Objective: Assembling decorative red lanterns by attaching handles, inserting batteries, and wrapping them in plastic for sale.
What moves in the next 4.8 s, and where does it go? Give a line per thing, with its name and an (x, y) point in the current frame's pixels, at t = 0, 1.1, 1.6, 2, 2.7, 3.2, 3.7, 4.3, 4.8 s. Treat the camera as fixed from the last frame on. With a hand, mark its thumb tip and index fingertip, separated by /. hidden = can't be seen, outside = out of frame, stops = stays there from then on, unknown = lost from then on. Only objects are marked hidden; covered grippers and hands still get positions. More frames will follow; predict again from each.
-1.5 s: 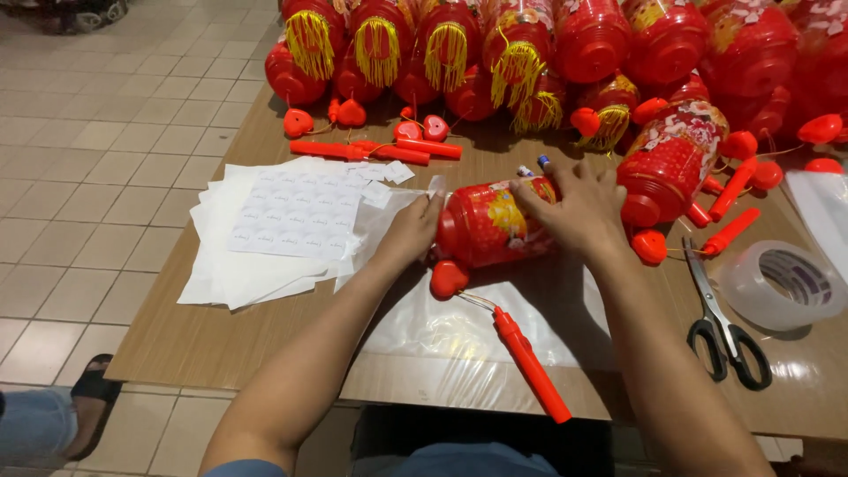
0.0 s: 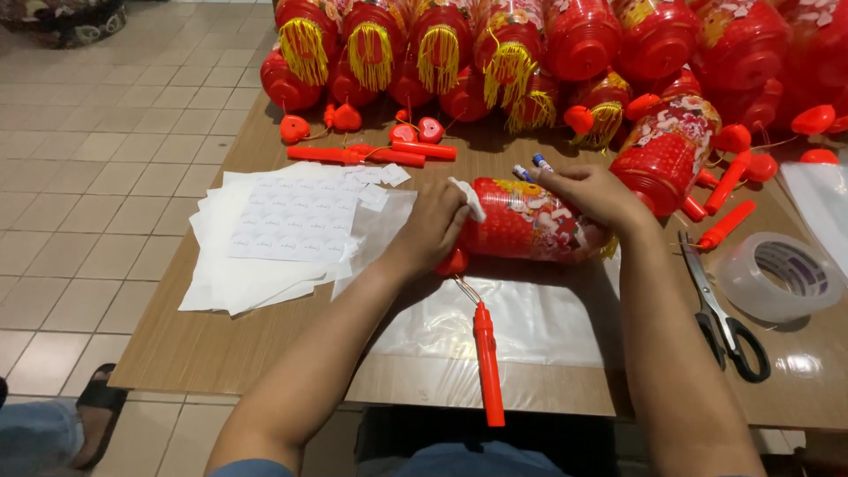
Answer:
red floral lantern with tassel and handle: (533, 221) (493, 232) (476, 226) (485, 239) (493, 253) (521, 281) (533, 242) (509, 249) (513, 267)
white wiping tissue: (468, 199) (498, 209) (494, 213) (501, 231) (478, 176) (548, 255) (523, 224) (539, 245) (473, 187)
left hand: (470, 208)/(465, 207) (504, 273)/(524, 222) (511, 290)/(522, 254) (517, 281)/(517, 278) (488, 231)/(480, 178) (553, 377)/(584, 295) (528, 307)/(546, 243) (544, 338)/(573, 281) (494, 237)/(507, 195)
right hand: (521, 183)/(535, 191) (500, 290)/(509, 189) (498, 283)/(509, 176) (541, 182)/(529, 160) (502, 250)/(509, 173) (529, 195)/(512, 191) (554, 194)/(546, 172) (536, 209)/(526, 171) (524, 209)/(516, 194)

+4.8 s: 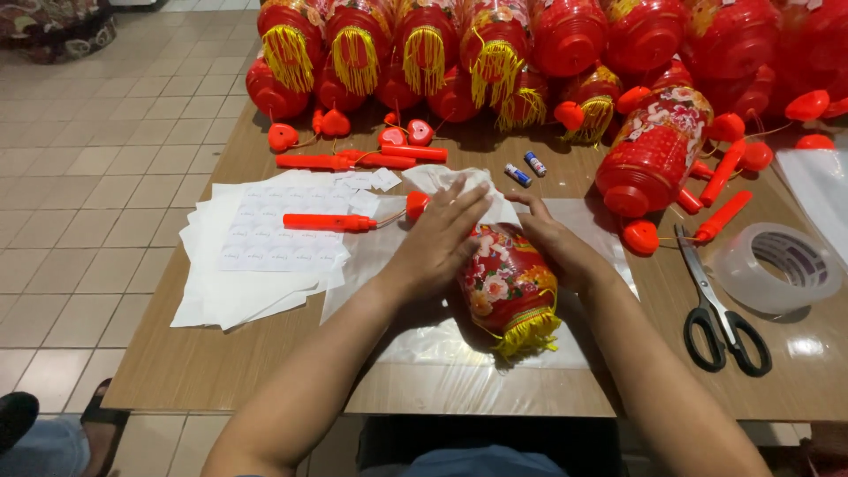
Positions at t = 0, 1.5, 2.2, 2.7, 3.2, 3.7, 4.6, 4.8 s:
red floral lantern with tassel and handle: (504, 272) (528, 237) (521, 258) (522, 269) (527, 268) (510, 267) (510, 258) (539, 246)
white wiping tissue: (460, 192) (528, 250) (487, 212) (478, 199) (503, 224) (490, 215) (479, 206) (532, 246)
left hand: (482, 243)/(495, 199) (528, 343)/(563, 279) (501, 284)/(519, 226) (477, 254)/(498, 207) (509, 290)/(530, 237) (492, 281)/(516, 231) (483, 264)/(504, 216) (528, 334)/(559, 275)
right hand: (513, 213)/(505, 196) (531, 201)/(547, 177) (496, 189)/(502, 177) (524, 211)/(517, 189) (537, 184)/(537, 177) (524, 208)/(525, 183) (522, 210)/(532, 179) (538, 204)/(545, 180)

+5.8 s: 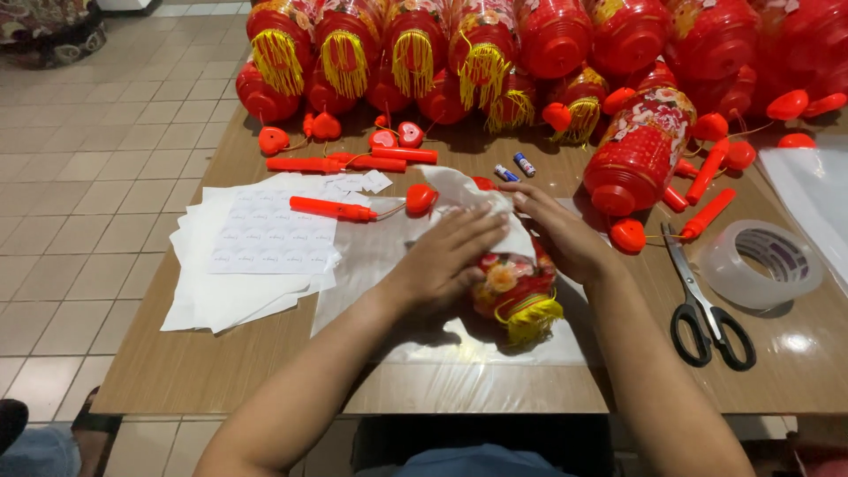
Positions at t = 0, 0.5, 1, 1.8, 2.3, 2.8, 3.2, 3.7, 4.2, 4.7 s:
red floral lantern with tassel and handle: (506, 258) (493, 250) (527, 185) (540, 167) (562, 158) (535, 167) (521, 179) (517, 186) (490, 217) (478, 221)
white wiping tissue: (477, 209) (459, 190) (494, 204) (496, 269) (447, 207) (493, 216) (507, 228) (501, 213) (425, 184) (430, 206)
left hand: (482, 282)/(509, 230) (486, 271)/(495, 214) (510, 287)/(520, 231) (469, 216)/(504, 232) (445, 228)/(433, 202) (509, 301)/(516, 251) (520, 299)/(525, 268) (497, 267)/(504, 220) (422, 195)/(412, 189) (405, 209)/(421, 219)
right hand: (511, 198)/(495, 185) (495, 201)/(499, 207) (564, 165)/(527, 165) (581, 161)/(565, 156) (618, 153)/(573, 143) (576, 160)/(536, 155) (559, 167)/(524, 170) (551, 173)/(511, 175) (514, 185)/(527, 195) (554, 173)/(559, 164)

